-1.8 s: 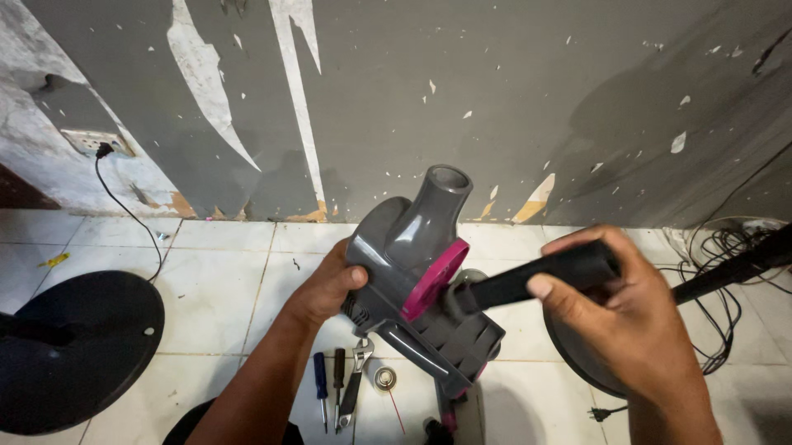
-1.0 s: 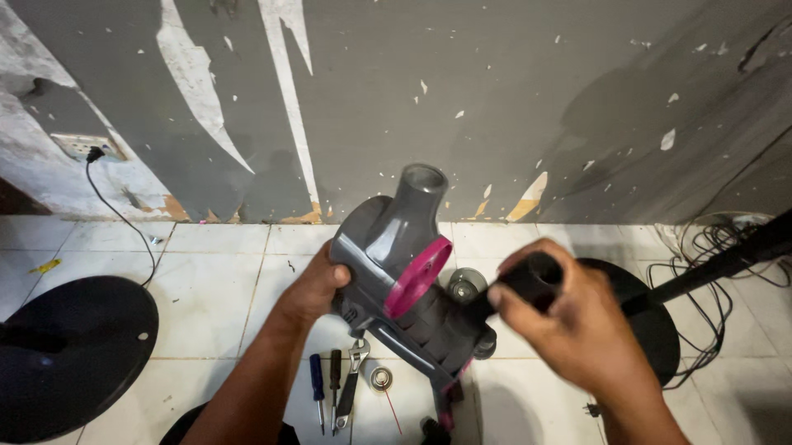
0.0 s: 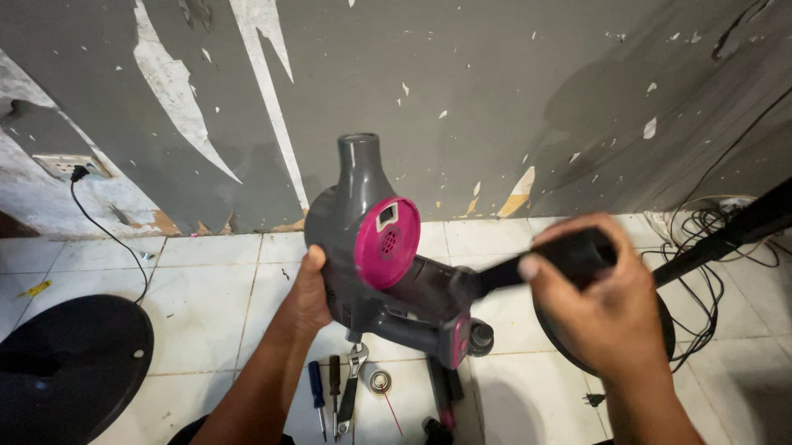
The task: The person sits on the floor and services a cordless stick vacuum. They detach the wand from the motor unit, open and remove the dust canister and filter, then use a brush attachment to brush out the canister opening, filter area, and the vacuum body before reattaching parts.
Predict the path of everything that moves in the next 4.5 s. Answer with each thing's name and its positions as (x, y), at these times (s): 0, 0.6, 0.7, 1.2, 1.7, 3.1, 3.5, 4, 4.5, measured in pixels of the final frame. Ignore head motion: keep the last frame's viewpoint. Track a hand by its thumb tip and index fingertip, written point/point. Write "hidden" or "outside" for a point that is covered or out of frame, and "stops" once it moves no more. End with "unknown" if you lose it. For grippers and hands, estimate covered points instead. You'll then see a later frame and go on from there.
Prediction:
gray and pink vacuum motor unit: (381, 266) (378, 253) (383, 252) (385, 248) (382, 245) (395, 280) (414, 303) (423, 310) (427, 302)
black brush attachment: (538, 266) (559, 262) (573, 232) (457, 267) (431, 320) (509, 283) (493, 298) (533, 259) (565, 294)
left hand: (315, 250)/(368, 227) (313, 225)/(379, 219) (317, 221)/(384, 221) (344, 223)/(384, 230) (351, 226)/(368, 213) (334, 250)/(387, 250) (354, 265)/(400, 264) (361, 268)/(404, 269) (406, 292)/(406, 245)
right hand: (537, 268)/(560, 249) (574, 248)/(598, 226) (575, 232)/(607, 218) (457, 296)/(471, 263) (434, 333)/(430, 299) (524, 296)/(533, 268) (511, 298)/(524, 268) (526, 274)/(551, 249) (555, 298)/(566, 270)

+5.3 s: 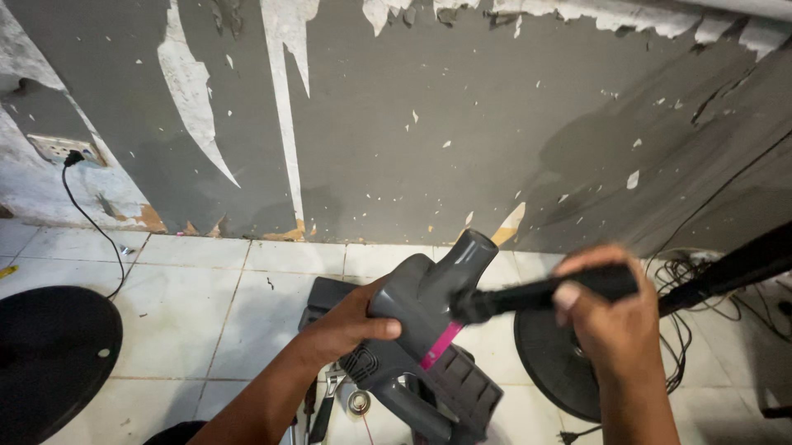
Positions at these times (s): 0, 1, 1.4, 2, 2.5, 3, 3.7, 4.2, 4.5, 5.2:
gray and pink vacuum motor unit: (427, 340) (372, 299) (366, 289) (389, 290) (357, 278) (351, 261) (364, 233) (363, 227) (360, 225) (379, 243)
black brush attachment: (544, 294) (520, 272) (501, 330) (481, 342) (506, 313) (478, 343) (451, 346) (507, 309) (505, 293) (455, 321)
left hand: (395, 326)/(410, 280) (363, 290)/(428, 294) (348, 283)/(412, 277) (348, 259)/(420, 273) (343, 266)/(403, 268) (321, 256)/(387, 261) (315, 241)/(364, 232) (316, 239)/(360, 233) (316, 237)/(358, 233) (373, 252)/(358, 232)
right hand: (574, 288)/(585, 267) (527, 292)/(552, 273) (494, 328)/(516, 308) (482, 361)/(495, 336) (498, 328)/(508, 301) (480, 349)/(490, 325) (450, 343)/(464, 318) (485, 320)/(505, 303) (485, 305)/(500, 290) (437, 328)/(444, 306)

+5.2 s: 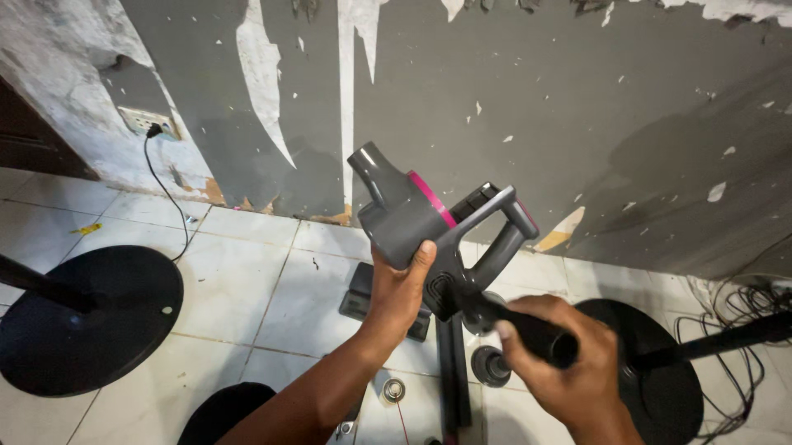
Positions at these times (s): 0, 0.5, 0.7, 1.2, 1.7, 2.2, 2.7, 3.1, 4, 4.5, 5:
gray and pink vacuum motor unit: (436, 235) (440, 238) (441, 238) (439, 245) (451, 258) (449, 263) (446, 255) (449, 257) (439, 252) (449, 270) (478, 325)
black brush attachment: (514, 324) (498, 341) (508, 335) (514, 337) (535, 303) (560, 287) (620, 286) (564, 302) (611, 291) (667, 296) (632, 309)
left hand: (430, 243)/(415, 221) (434, 243)/(409, 212) (432, 245)/(406, 214) (424, 241)/(416, 219) (448, 261)/(430, 227) (431, 246)/(436, 252) (433, 246)/(428, 240) (434, 250)/(434, 237) (435, 248)/(417, 216) (417, 247)/(444, 257) (435, 278)/(466, 293)
right hand: (492, 328)/(503, 307) (488, 339)/(498, 317) (488, 340)/(498, 314) (492, 337)/(504, 313) (540, 304)/(552, 284) (553, 292)/(567, 274) (584, 285)/(603, 271) (544, 306)/(550, 292) (579, 298)/(590, 280) (674, 299)/(677, 281) (609, 319)/(621, 300)

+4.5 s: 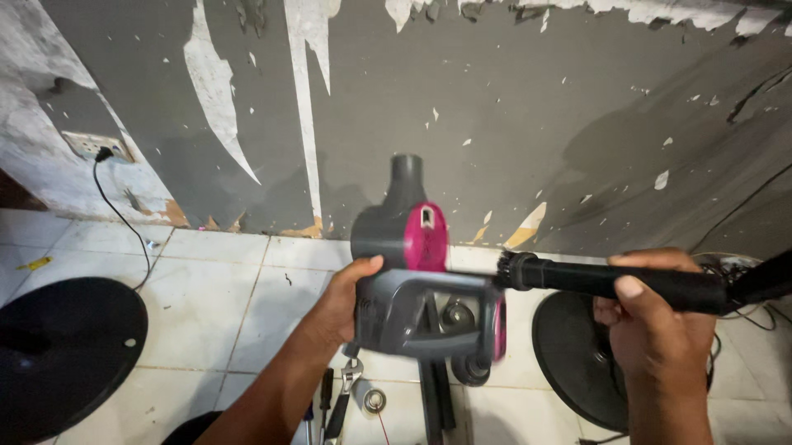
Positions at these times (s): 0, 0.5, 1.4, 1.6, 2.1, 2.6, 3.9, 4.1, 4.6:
gray and pink vacuum motor unit: (415, 274) (448, 326) (455, 340) (459, 338) (452, 299) (440, 297) (426, 284) (426, 286) (427, 293)
black brush attachment: (613, 282) (582, 297) (578, 318) (633, 303) (556, 311) (596, 282) (527, 317) (556, 294) (559, 310)
left hand: (381, 254)/(409, 262) (402, 284)/(434, 296) (419, 321)/(443, 309) (422, 342)/(440, 281) (453, 347)/(421, 241) (441, 340)/(424, 250) (417, 322)/(418, 246) (410, 317)/(428, 256) (416, 305)/(451, 288)
right hand: (619, 284)/(620, 267) (562, 308)/(572, 289) (584, 314)/(594, 293) (618, 299)/(627, 283) (554, 305)/(563, 291) (562, 278)/(577, 269) (515, 303)/(526, 299) (545, 287)/(558, 279) (541, 299)/(550, 295)

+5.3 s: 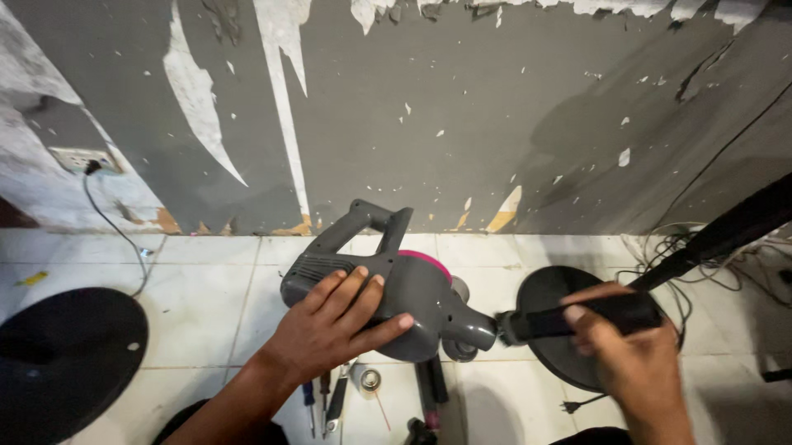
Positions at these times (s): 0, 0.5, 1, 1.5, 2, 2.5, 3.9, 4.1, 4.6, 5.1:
gray and pink vacuum motor unit: (386, 290) (373, 302) (379, 295) (383, 307) (422, 303) (421, 335) (419, 315) (420, 311) (410, 296) (399, 285)
black brush attachment: (578, 320) (557, 303) (550, 292) (544, 307) (535, 330) (500, 330) (501, 435) (465, 382) (469, 375) (476, 374)
left hand: (372, 317)/(410, 311) (348, 330)/(382, 321) (355, 325)/(375, 311) (363, 337)/(383, 316) (432, 364)/(362, 259) (415, 329)/(374, 281) (394, 287)/(379, 276) (401, 289)/(386, 278) (389, 274)/(392, 280) (367, 259)/(391, 266)
right hand: (573, 308)/(567, 297) (544, 292)/(537, 286) (551, 290)/(548, 278) (540, 292)/(540, 291) (524, 344)/(545, 325) (498, 360)/(502, 323) (469, 426)/(473, 399) (456, 399)/(457, 374) (455, 392)/(454, 363) (455, 390)/(448, 359)

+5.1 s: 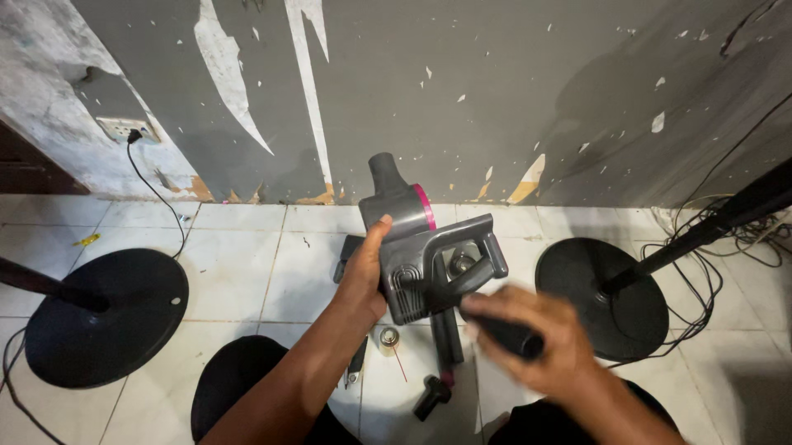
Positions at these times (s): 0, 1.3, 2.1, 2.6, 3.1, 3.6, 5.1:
gray and pink vacuum motor unit: (418, 245) (425, 234) (425, 259) (424, 259) (426, 255) (428, 261) (429, 269)
black brush attachment: (489, 321) (513, 282) (562, 301) (507, 325) (460, 337) (567, 269) (574, 324)
left hand: (387, 218)/(411, 227) (391, 201)/(419, 201) (385, 228)/(409, 230) (381, 227)/(418, 228) (385, 228)/(417, 227) (401, 240)/(393, 225) (366, 228)/(426, 239)
right hand: (468, 336)/(463, 307) (496, 299)/(506, 271) (533, 288)/(542, 269) (490, 316)/(497, 289) (456, 339)/(465, 310) (554, 275)/(568, 252) (531, 308)/(547, 287)

